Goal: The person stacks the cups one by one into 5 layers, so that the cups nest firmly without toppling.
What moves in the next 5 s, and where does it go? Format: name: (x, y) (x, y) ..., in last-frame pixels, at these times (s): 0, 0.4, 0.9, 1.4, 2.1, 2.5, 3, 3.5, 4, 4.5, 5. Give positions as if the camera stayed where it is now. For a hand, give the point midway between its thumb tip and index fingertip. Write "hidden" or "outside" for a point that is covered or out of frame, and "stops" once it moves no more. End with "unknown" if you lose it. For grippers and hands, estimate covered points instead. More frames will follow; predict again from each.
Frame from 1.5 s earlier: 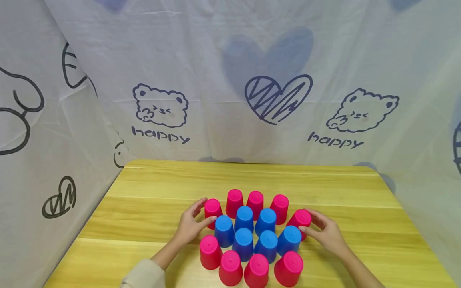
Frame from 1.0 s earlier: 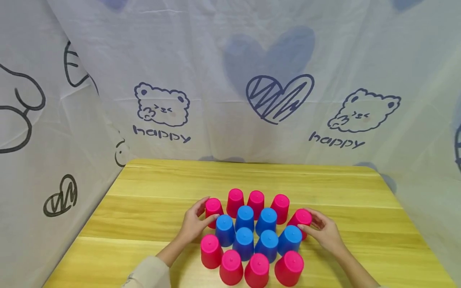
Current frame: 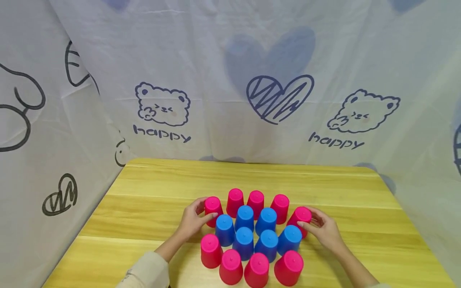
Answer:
pink plastic cup: (214, 210) (213, 207) (214, 201) (217, 195) (220, 187) (221, 184) (225, 181) (233, 180) (235, 180) (240, 182) (239, 182)
pink plastic cup: (300, 220) (302, 219) (306, 214) (307, 210) (312, 199) (309, 192) (299, 184) (290, 179) (280, 176) (272, 177) (266, 176)
left hand: (213, 202) (213, 199) (213, 192) (217, 186) (220, 178) (221, 175) (225, 173) (232, 175) (234, 176) (235, 178) (231, 176)
right hand: (296, 211) (299, 210) (303, 203) (304, 198) (310, 189) (307, 182) (298, 173) (288, 168) (279, 166) (272, 166) (264, 167)

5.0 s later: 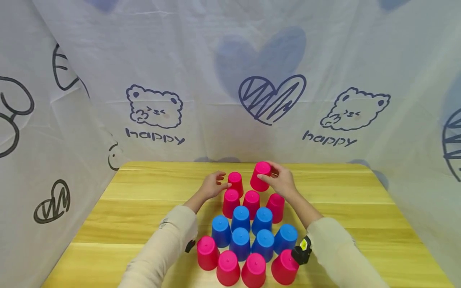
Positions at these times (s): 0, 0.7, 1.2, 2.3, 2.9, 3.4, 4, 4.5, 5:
pink plastic cup: (261, 176) (257, 177) (255, 179) (252, 182) (251, 182) (253, 185) stops
pink plastic cup: (231, 202) (231, 202) (231, 202) (231, 202) (231, 202) (230, 202) (228, 201) (224, 196) (223, 189)
left hand: (227, 177) (225, 185) (227, 192) stops
right hand: (259, 167) (256, 168) (254, 170) (252, 176) (252, 176) (256, 174) (263, 177) (270, 184) (273, 191)

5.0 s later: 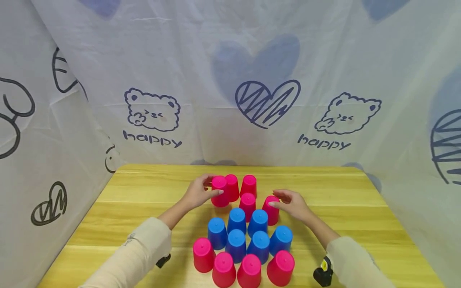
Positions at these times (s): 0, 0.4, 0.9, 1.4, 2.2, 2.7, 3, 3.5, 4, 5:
pink plastic cup: (220, 191) (223, 185) (232, 178) (244, 173) (260, 172) (267, 177) (270, 180) (271, 186) (270, 190) (267, 189)
pink plastic cup: (271, 210) (272, 210) (271, 210) (271, 210) (274, 210) (279, 210) (280, 209) (282, 206) (283, 203) (286, 198)
left hand: (219, 182) (223, 176) (231, 170) (241, 165) (255, 164) (263, 168) (266, 173) (269, 179) (268, 184) (267, 177)
right hand: (269, 193) (270, 197) (269, 200) (269, 200) (272, 200) (278, 199) (279, 199) (281, 196) (281, 194) (284, 190)

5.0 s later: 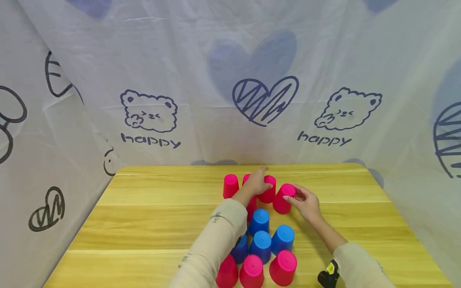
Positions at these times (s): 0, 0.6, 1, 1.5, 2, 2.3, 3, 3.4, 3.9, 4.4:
left hand: (267, 175) (255, 167) (241, 171) (232, 173) (227, 181) (223, 183) (214, 193) (211, 200) (206, 212) (202, 226)
right hand: (284, 188) (285, 180) (285, 178) (283, 179) (285, 179) (288, 174) (278, 173) (268, 178) (256, 187) (250, 192)

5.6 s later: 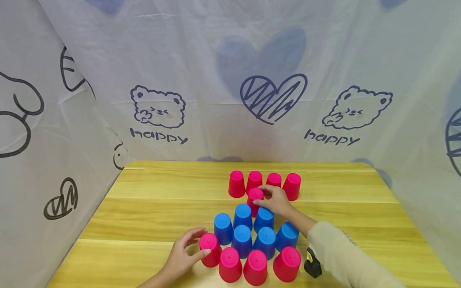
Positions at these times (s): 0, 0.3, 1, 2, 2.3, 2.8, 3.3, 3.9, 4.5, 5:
pink plastic cup: (254, 201) (257, 200) (265, 198) (283, 201) (289, 202) (301, 200) (310, 195) (311, 191) stops
pink plastic cup: (210, 250) (210, 249) (210, 249) (204, 244) (201, 241) (198, 234) (198, 230) (201, 219) (210, 199) (215, 195)
left hand: (208, 234) (210, 237) (212, 240) (204, 235) (201, 231) (198, 224) (199, 219) (201, 211) (208, 193) (214, 189)
right hand: (253, 192) (256, 190) (263, 188) (281, 189) (287, 189) (298, 189) (307, 185) (308, 182) stops

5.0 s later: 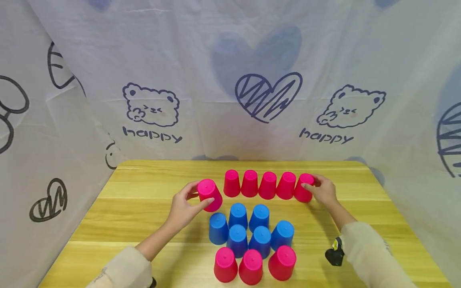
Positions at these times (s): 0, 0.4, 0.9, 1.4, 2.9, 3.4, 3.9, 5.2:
pink plastic cup: (210, 195) (214, 191) (221, 184) (226, 179) (238, 164) stops
left hand: (209, 188) (214, 184) (222, 177) (225, 173) (237, 158) (240, 158) (239, 157) (206, 166)
right hand: (302, 178) (302, 177) (303, 177) (308, 175) (295, 207) (291, 221) (290, 232) (280, 247)

